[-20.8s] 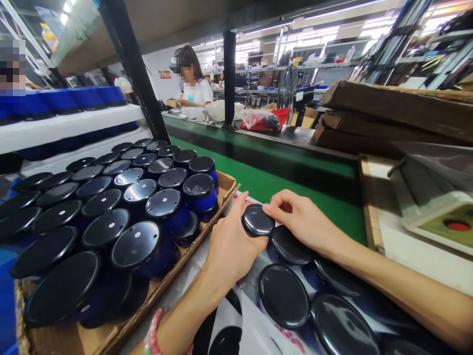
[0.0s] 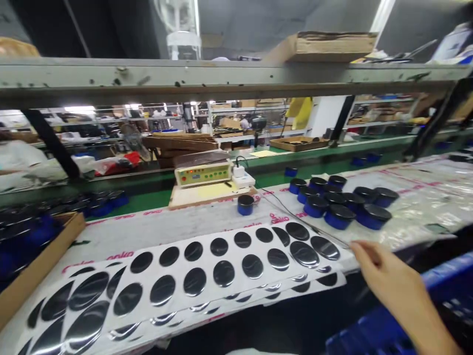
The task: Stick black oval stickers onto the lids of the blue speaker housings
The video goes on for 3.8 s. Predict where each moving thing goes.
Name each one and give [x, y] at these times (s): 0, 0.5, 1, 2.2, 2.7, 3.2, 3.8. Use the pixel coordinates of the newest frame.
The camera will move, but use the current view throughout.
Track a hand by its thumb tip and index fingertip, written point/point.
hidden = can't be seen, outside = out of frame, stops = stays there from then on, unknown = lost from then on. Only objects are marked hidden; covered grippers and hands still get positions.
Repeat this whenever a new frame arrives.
blue speaker with black lid: [245, 205] [248, 203] [214, 219] [216, 222] [216, 214] stops
black charging cable: [299, 219] [288, 213] hidden [242, 194] [246, 193] stops
right hand: [354, 243]/[352, 244] [315, 228]/[314, 231] unknown

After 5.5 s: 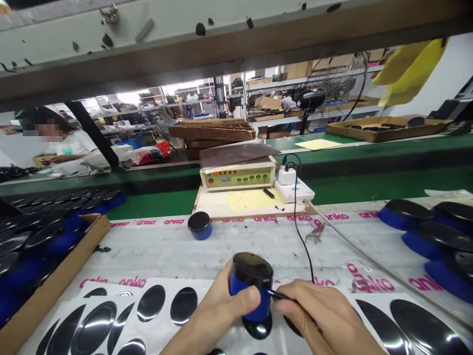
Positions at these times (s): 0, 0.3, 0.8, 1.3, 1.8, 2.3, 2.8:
blue speaker with black lid: [251, 286] [249, 275] [251, 276] [252, 279] [194, 247] [194, 252] [194, 252]
blue speaker with black lid: hidden hidden hidden hidden outside [436, 275] [254, 295]
black charging cable: [304, 245] [321, 241] [310, 236] [312, 237] [368, 253] [348, 237] [310, 238]
left hand: [256, 288]/[258, 265] [263, 283]/[245, 250] [258, 291]/[265, 274] [254, 291]/[260, 276] [199, 246]/[186, 223] [274, 282]/[277, 273] [240, 265]/[267, 266]
right hand: [282, 301]/[273, 307] [286, 292]/[285, 305] [279, 288]/[269, 293] [279, 289]/[272, 295] [430, 284]/[448, 325] [406, 270]/[431, 262] [314, 289]/[294, 296]

